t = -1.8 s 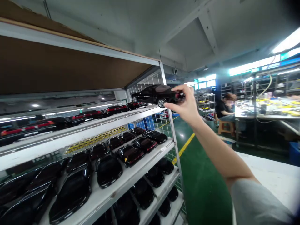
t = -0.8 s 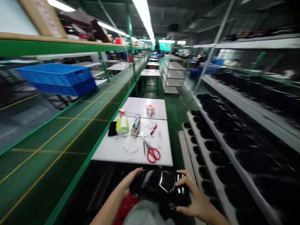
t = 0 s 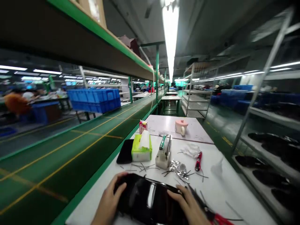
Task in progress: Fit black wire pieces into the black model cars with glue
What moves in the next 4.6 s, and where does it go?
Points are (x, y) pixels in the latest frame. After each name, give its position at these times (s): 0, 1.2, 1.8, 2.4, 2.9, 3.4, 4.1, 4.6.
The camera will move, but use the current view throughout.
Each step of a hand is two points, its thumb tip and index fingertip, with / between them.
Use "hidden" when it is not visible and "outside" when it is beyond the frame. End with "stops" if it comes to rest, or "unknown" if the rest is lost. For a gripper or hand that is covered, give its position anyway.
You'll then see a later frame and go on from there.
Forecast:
crumpled white tissue: (191, 150) (191, 150) (191, 150) (191, 150) (193, 155) (190, 147) (214, 211) (220, 163)
white glue bottle with nozzle: (217, 169) (217, 169) (217, 169) (217, 169) (225, 168) (234, 183) outside outside

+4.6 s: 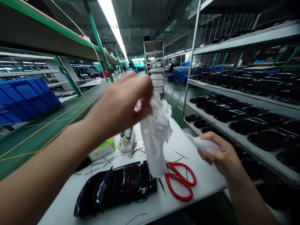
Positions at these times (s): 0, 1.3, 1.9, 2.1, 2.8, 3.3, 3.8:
black model car: (116, 187) (116, 187) (126, 186) (127, 187) (126, 191) (122, 192) (124, 194)
crumpled white tissue: (156, 131) (148, 130) stops
white glue bottle with nozzle: (206, 146) (182, 146) (179, 149) (178, 146) stops
left hand: (154, 101)/(154, 104) (149, 123)/(146, 118) (107, 196)/(107, 176) (109, 198)/(106, 178) (109, 197)/(109, 177) (118, 166)/(118, 167) (117, 168)/(118, 170)
right hand: (201, 148)/(196, 144) (179, 149)/(180, 145) (181, 145)/(188, 135) (185, 141)/(192, 132) (147, 197)/(145, 174) (151, 193)/(145, 175) (153, 194)/(151, 176)

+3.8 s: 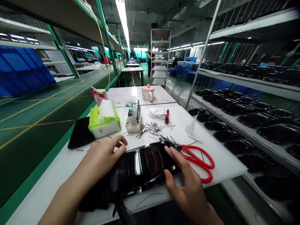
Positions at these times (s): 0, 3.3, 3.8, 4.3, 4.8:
black model car: (134, 170) hidden hidden (134, 172) (142, 160)
black tweezers: hidden (188, 198) (169, 146) (173, 176) (188, 194)
right hand: (168, 170)/(170, 149) (176, 186)/(162, 185) (169, 148)/(169, 149) (170, 180)/(167, 177) (183, 196)/(182, 192)

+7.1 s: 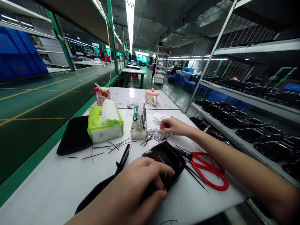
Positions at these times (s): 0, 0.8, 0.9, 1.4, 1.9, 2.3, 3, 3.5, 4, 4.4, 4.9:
black model car: (145, 170) (144, 171) (144, 171) (142, 178) stops
thin black wire piece: hidden hidden (164, 136) (167, 150) (177, 192) (178, 194) (177, 195) (178, 196) (179, 198) (178, 192) (181, 203)
left hand: (158, 190)/(174, 180) (159, 189)/(175, 182) (160, 189)/(176, 182) (169, 182)/(170, 146) (170, 195)/(183, 172) (171, 194)/(189, 177) (172, 197)/(188, 176) (172, 197)/(188, 177) (173, 198)/(189, 177) (171, 193)/(186, 171) (169, 198)/(175, 205)
right hand: (158, 131)/(160, 130) (159, 133)/(161, 132) (159, 133)/(161, 133) (182, 163)/(181, 152) (180, 194)/(179, 187) (180, 195)/(179, 193) (179, 194)/(180, 197) (178, 193)/(182, 198) (179, 200)/(184, 201) (180, 198)/(182, 197) (187, 208)/(191, 222)

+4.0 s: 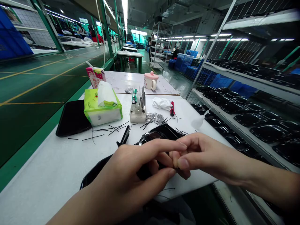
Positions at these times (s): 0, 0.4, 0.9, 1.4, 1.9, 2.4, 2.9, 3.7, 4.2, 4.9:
black model car: (142, 159) (142, 159) (142, 159) (142, 159) (143, 166) (143, 164) (143, 164) (143, 159) (144, 163) (143, 163)
thin black wire piece: (176, 169) (176, 164) (178, 171) (189, 199) (182, 188) (161, 170) (160, 173) (165, 176) (187, 194) hidden
left hand: (171, 170)/(187, 152) (169, 165)/(185, 145) (167, 169)/(172, 174) (164, 190)/(174, 216) (161, 172)/(171, 175) (147, 174)/(154, 181) (148, 175)/(155, 183) (154, 159)/(164, 158) (125, 175)/(132, 167) (121, 175)/(129, 167)
right hand: (177, 169)/(181, 171) (177, 169)/(179, 168) (184, 177)/(187, 187) (192, 205)/(198, 219) (189, 209)/outside (171, 169)/(165, 172) (164, 172)/(161, 173) (167, 179)/(167, 190) (158, 181)/(153, 184) (154, 188)/(151, 188)

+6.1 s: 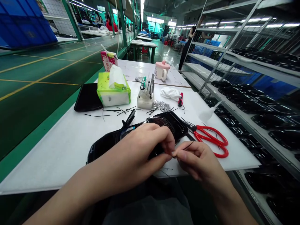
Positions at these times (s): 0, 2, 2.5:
red-handled scissors: (207, 137) (201, 172) (213, 144)
thin black wire piece: (187, 148) (179, 148) (179, 152)
left hand: (167, 152)/(169, 157) (156, 146)/(154, 152) (154, 149)/(151, 148)
right hand: (173, 151)/(167, 158) (204, 178)/(195, 159) (215, 148)/(211, 135)

